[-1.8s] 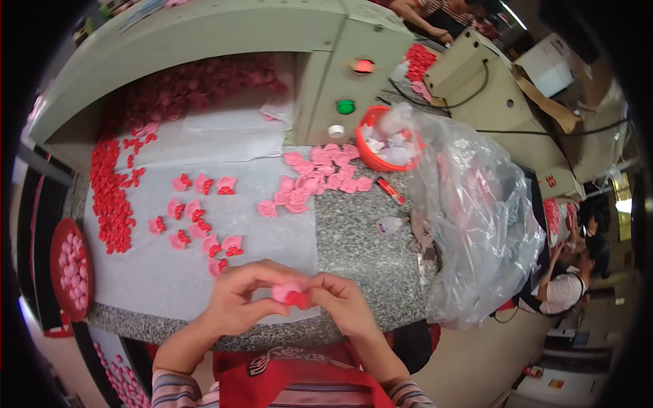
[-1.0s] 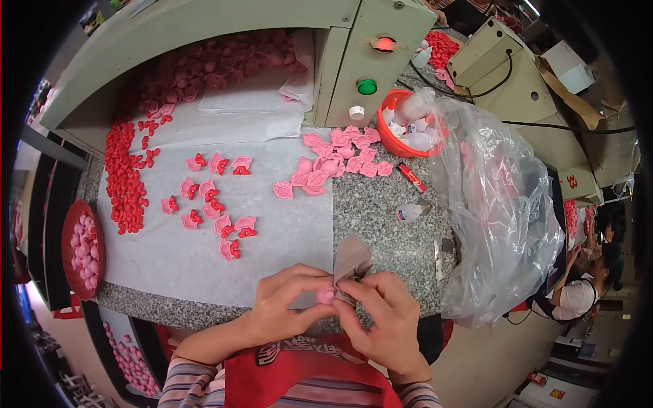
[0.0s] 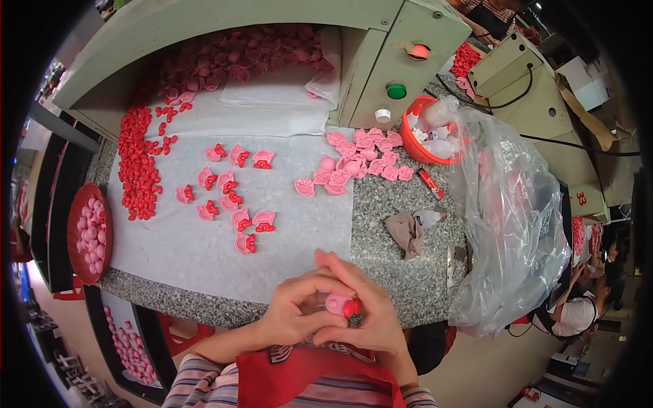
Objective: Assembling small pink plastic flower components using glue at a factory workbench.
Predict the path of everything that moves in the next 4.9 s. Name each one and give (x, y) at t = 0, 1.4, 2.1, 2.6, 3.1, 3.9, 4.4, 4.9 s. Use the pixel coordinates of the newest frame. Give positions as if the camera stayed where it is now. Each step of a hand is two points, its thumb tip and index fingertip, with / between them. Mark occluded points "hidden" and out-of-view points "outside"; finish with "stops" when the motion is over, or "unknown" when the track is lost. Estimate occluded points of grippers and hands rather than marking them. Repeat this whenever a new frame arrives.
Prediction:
assembled pink toy with red feet: (342, 305) (325, 280) (321, 270) (332, 274) (333, 269) (324, 289) (322, 287) (328, 299)
small grey-brown cloth: (405, 234) (363, 274) (342, 257) (363, 278) (348, 278) (416, 262) stops
left hand: (339, 317)/(348, 291) (331, 292)/(328, 271) (319, 270)/(321, 255) (340, 289)/(331, 264) (330, 280)/(328, 265) (322, 306)/(329, 269) (324, 303)/(329, 270) (316, 302)/(340, 279)
right hand: (320, 322)/(338, 258) (377, 274)/(378, 274) (330, 275)/(340, 275) (360, 296)/(370, 293) (336, 298)/(346, 292) (331, 296)/(340, 277) (332, 293)/(334, 283) (335, 304)/(322, 265)

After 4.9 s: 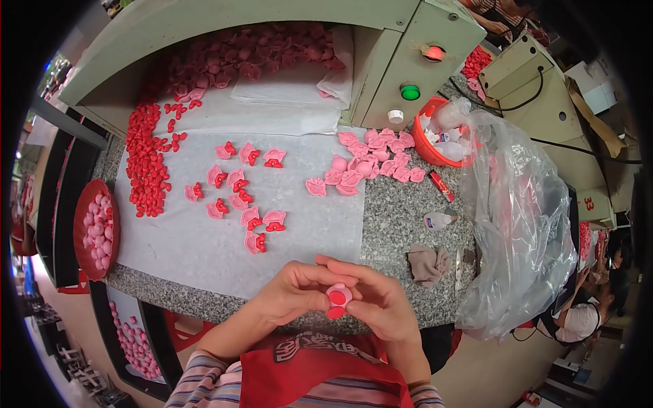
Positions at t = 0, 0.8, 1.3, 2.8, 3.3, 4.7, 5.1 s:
assembled pink toy with red feet: (338, 300) (337, 291) (338, 291) (91, 221) hidden hidden hidden
small white glue bottle: (439, 220) (439, 220) (439, 220) (439, 220) (439, 220) (398, 297) (391, 320)
pink half shell with red feet: (194, 192) (194, 192) (194, 192) (194, 192) (193, 198) (342, 249) (339, 258)
left hand: (326, 303)/(350, 280) (328, 292)/(344, 276) (330, 293)/(345, 277) (97, 216)/(86, 210) (186, 188)/(185, 184) (312, 228)/(342, 225) (316, 253)/(342, 234)
right hand: (344, 305)/(333, 266) (343, 296)/(331, 266) (343, 295)/(331, 263) (324, 263)/(333, 227) (426, 267)/(439, 254) (387, 306)/(408, 279) (372, 320)/(401, 298)

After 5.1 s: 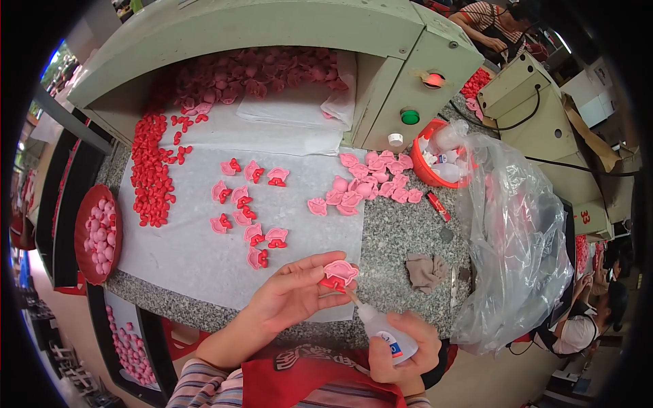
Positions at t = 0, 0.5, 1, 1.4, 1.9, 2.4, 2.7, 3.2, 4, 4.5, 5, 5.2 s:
small white glue bottle: (388, 334) (372, 335) (371, 335) (371, 335) (372, 335) (374, 333) (376, 332) (382, 329) (391, 325) (387, 326) stops
right hand: (369, 333)/(397, 313) (356, 331)/(373, 316) stops

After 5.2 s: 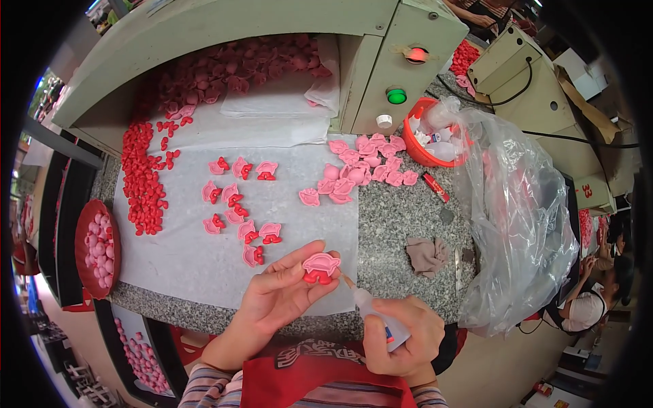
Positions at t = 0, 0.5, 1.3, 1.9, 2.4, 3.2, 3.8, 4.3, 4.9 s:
small white glue bottle: (382, 320) (373, 323) (372, 325) (363, 330) (365, 332) (366, 329) (366, 328) (363, 328) (427, 233)
right hand: (367, 315)/(382, 300) (360, 317)/(373, 302) (364, 320)/(375, 306) (352, 326)/(364, 310) (352, 329)/(365, 311) unknown

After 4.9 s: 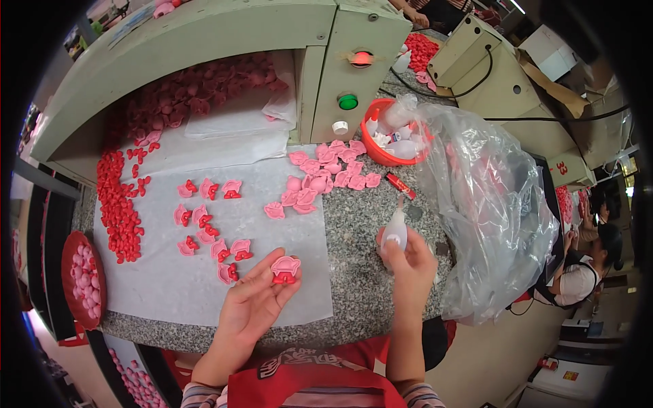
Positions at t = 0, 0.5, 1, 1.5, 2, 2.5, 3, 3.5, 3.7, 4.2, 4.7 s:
small white glue bottle: (395, 234) (405, 214) stops
pink half shell with red feet: (286, 269) (287, 269) (289, 269) (289, 270) (303, 272) (304, 286) (306, 289) (308, 291) (310, 294) (308, 298) (308, 305)
plain pink half shell: (306, 197) (306, 197) (332, 247) (335, 249) (325, 273) (297, 290) (301, 294) (304, 296) (303, 298) (297, 301) (298, 309)
left hand: (267, 274)/(280, 250) (267, 273)/(283, 252) (264, 269)/(284, 251) (266, 271)/(286, 252) (279, 274)/(298, 255) (292, 290)/(303, 266) (295, 297)/(305, 272) (298, 296)/(312, 274) (299, 299)/(312, 277) (308, 313)/(312, 278) (305, 321)/(307, 292)
right hand: (388, 242)/(395, 225) (354, 226)/(359, 212) (350, 247)/(352, 236) (351, 257)/(352, 242) (334, 281)/(343, 260) (314, 303)/(323, 283) (316, 306)/(327, 287) (320, 308)/(331, 291) (317, 310)/(330, 291) (317, 310)/(325, 301) (312, 317)/(319, 313)

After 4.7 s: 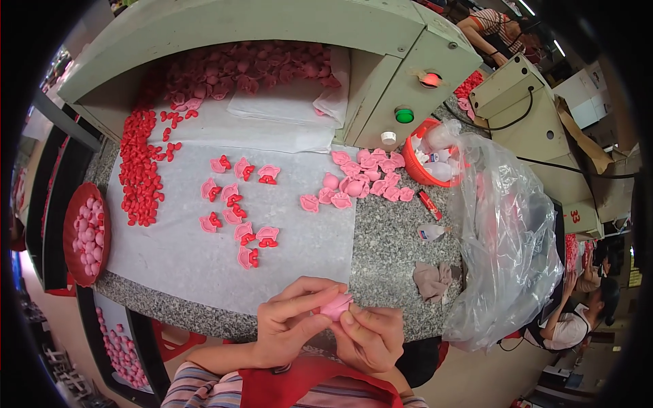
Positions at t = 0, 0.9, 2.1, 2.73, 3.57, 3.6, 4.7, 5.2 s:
pink half shell with red feet: (332, 304) (326, 308) (323, 300) (322, 299) (324, 290) (323, 288) (322, 292) (323, 279)
plain pink half shell: (338, 307) (330, 312) (329, 305) (326, 301) (326, 293) (325, 290) (313, 292) (322, 288)
left hand: (326, 319)/(336, 290) (317, 321)/(330, 295) (312, 308)/(329, 283) (304, 302)/(318, 292) (328, 311)/(334, 279) (329, 309)/(334, 277) (320, 307)/(326, 278) (306, 281)/(327, 273)
right hand: (331, 316)/(343, 313) (330, 319)/(334, 319) (339, 314)/(346, 307) (336, 310)/(344, 305) (337, 303)/(343, 293) (336, 302)/(343, 291) (331, 306)/(334, 288) (319, 296)/(334, 275)

